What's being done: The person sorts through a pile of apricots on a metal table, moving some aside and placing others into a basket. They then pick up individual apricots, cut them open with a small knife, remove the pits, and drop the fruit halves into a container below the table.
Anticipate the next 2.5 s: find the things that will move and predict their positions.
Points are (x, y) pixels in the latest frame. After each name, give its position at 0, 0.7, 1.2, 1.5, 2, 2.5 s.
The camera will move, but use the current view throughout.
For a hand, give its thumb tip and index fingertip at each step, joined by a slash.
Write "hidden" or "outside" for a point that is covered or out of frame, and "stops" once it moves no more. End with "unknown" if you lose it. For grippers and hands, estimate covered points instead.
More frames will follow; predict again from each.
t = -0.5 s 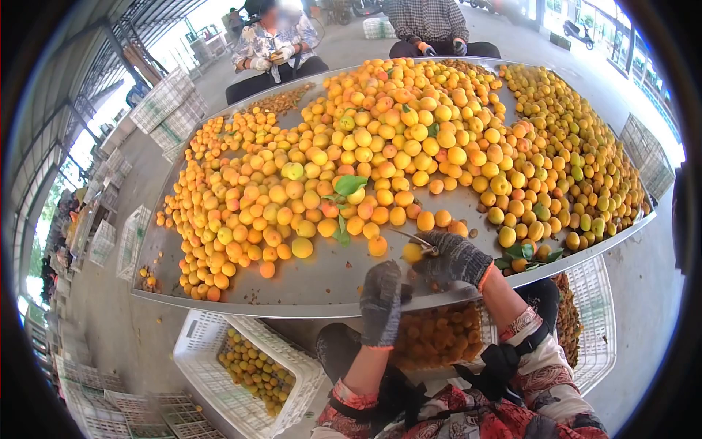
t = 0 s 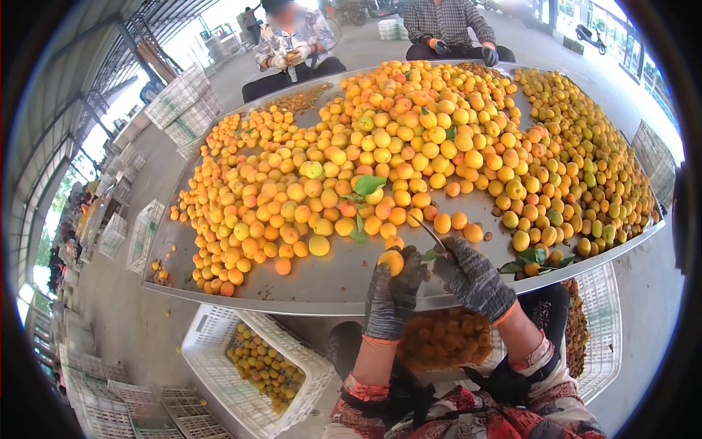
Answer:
small knife: (434, 236) (408, 264) (414, 272) (416, 270) (414, 281) (406, 263)
yellow-orange apricot: (391, 262) (395, 265) (397, 273) (400, 271) (402, 282) (402, 272)
left hand: (382, 264)/(397, 249) (397, 275)/(401, 253) (399, 287)/(390, 255) (402, 285)/(391, 252) (400, 294)/(398, 266) (401, 280)/(400, 260)
right hand: (442, 275)/(441, 247) (421, 300)/(419, 273) (426, 309)/(424, 287) (430, 307)/(429, 290) (428, 315)/(425, 298) (423, 308)/(416, 287)

